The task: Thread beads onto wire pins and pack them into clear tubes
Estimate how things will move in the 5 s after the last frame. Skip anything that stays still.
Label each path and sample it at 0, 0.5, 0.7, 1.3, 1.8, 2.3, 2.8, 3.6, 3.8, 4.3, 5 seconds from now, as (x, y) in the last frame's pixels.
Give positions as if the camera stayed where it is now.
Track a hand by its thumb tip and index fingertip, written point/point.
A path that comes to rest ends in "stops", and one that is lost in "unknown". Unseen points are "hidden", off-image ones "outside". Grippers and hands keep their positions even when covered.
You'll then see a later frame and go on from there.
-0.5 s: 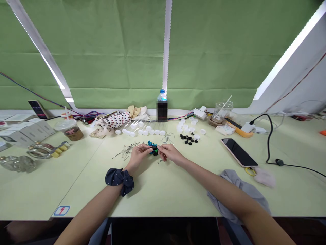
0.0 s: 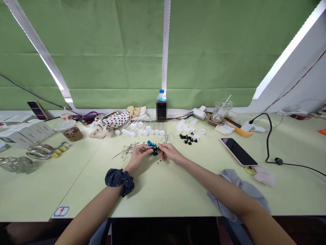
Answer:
wire pin with black bead: (153, 150) (153, 150) (154, 150) (153, 150) (153, 150) (154, 150) (154, 150) (154, 150) (154, 151) (155, 149) (160, 144)
left hand: (153, 150)/(152, 149) (153, 150)/(151, 149) (153, 151)/(152, 149) (153, 150)/(151, 149) (153, 151)/(152, 149) (153, 151)/(152, 149) (153, 150)/(152, 149) (154, 152)/(153, 150) (154, 152)/(153, 151) (155, 150)/(153, 150) (163, 145)/(164, 145)
right hand: (158, 144)/(159, 153) (157, 145)/(159, 154) (158, 144)/(161, 152) (157, 145)/(158, 154) (158, 144)/(158, 153) (157, 145)/(159, 153) (158, 145)/(158, 153) (158, 145)/(160, 152) (157, 145)/(160, 153) (159, 147)/(158, 145) (166, 142)/(163, 140)

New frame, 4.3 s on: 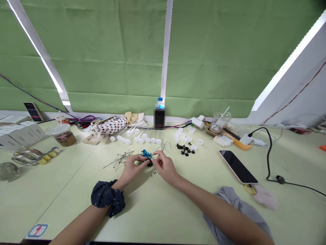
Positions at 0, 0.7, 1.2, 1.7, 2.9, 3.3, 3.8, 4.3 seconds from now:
clear tube with white end cap: hidden hidden hidden (142, 133) (151, 150) (152, 150) (152, 150) (151, 152)
wire pin with black bead: (150, 160) (155, 155) (158, 151) (160, 149) (159, 146) (158, 148) (154, 152) (147, 153)
small metal hex key: (154, 161) hidden hidden (161, 161) stops
left hand: (149, 161)/(148, 161) (158, 156)/(160, 156) (148, 136)/(145, 132) (141, 139)/(141, 135) (145, 159)/(146, 151) (146, 160)/(146, 152) (146, 160)/(147, 152) (143, 158)/(145, 151)
right hand: (153, 159)/(153, 156) (161, 154)/(158, 151) (160, 155)/(158, 151) (164, 149)/(164, 148) (171, 140)/(168, 138) (169, 141)/(166, 140) (170, 141)/(163, 143) (166, 148)/(164, 144)

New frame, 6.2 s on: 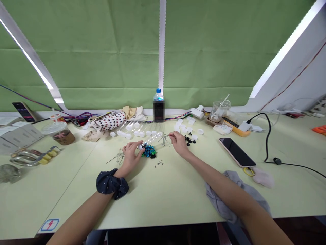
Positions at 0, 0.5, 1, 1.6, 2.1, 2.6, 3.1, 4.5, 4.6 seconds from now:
clear tube with white end cap: (151, 140) (154, 144) (152, 140) (151, 140) (152, 140) (153, 141) (155, 142) (155, 145) (155, 145)
wire pin with black bead: (143, 146) (146, 148) (144, 146) (143, 145) (144, 146) (145, 146) (146, 148) (148, 150) (148, 150)
white plastic cap: (200, 132) (200, 132) (200, 132) (200, 130) (180, 123) (166, 134) (166, 137) stops
small metal hex key: (166, 136) (161, 142) hidden hidden hidden hidden hidden hidden hidden
right hand: (171, 137)/(168, 138) (165, 140)/(164, 135) (180, 128)/(178, 127) (199, 130)/(200, 131) (183, 124)/(181, 120) (168, 136)/(163, 132) (167, 141)/(162, 136) stops

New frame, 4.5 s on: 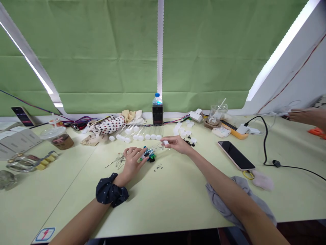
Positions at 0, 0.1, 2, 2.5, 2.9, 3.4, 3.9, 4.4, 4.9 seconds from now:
clear tube with white end cap: (155, 149) (155, 149) (96, 145) (100, 144) stops
wire pin with black bead: (148, 154) (148, 154) (97, 147) (101, 147) stops
thin wire pin: hidden hidden hidden hidden hidden (135, 156) (124, 154) (123, 149) (123, 150)
left hand: (147, 157)/(147, 150) (147, 157)/(147, 150) (105, 147)/(94, 144) (126, 145)/(124, 142) (133, 152)/(132, 152) (139, 158)/(140, 155) (126, 156)/(125, 154) (126, 148)/(126, 149) (126, 149)/(124, 149)
right hand: (166, 147)/(160, 141) (166, 147)/(160, 141) (168, 145)/(166, 145) (168, 145)/(167, 146) (168, 145)/(167, 147) (164, 148)/(163, 148) stops

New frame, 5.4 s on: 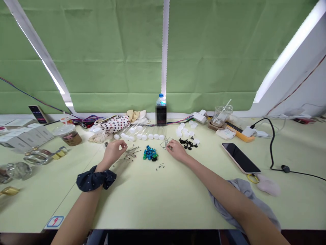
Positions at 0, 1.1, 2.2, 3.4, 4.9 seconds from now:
thin wire pin: (125, 146) (159, 149) (156, 148) (157, 149) (147, 141)
left hand: (128, 146)/(127, 146) (156, 154)/(153, 150) (149, 147)/(150, 144) (152, 152)/(150, 150) (150, 150)/(150, 144)
right hand: (168, 148)/(167, 148) (163, 148)/(161, 149) (162, 150)/(160, 150) (162, 148)/(160, 148) (173, 143)/(170, 144)

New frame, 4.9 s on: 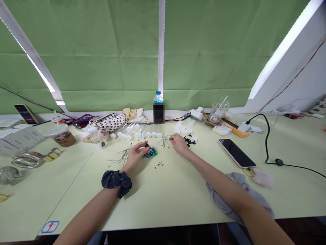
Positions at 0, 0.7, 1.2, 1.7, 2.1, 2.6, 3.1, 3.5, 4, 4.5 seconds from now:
small metal hex key: (169, 140) (170, 144) (167, 145) (168, 150) (168, 145) stops
right hand: (171, 141)/(169, 142) (175, 148)/(172, 147) (169, 148)/(167, 148) (167, 161)/(167, 159) (168, 166)/(162, 162) (168, 165)/(162, 162) (168, 165)/(162, 162) (167, 165)/(162, 162) (168, 162)/(162, 162) (167, 161)/(162, 161)

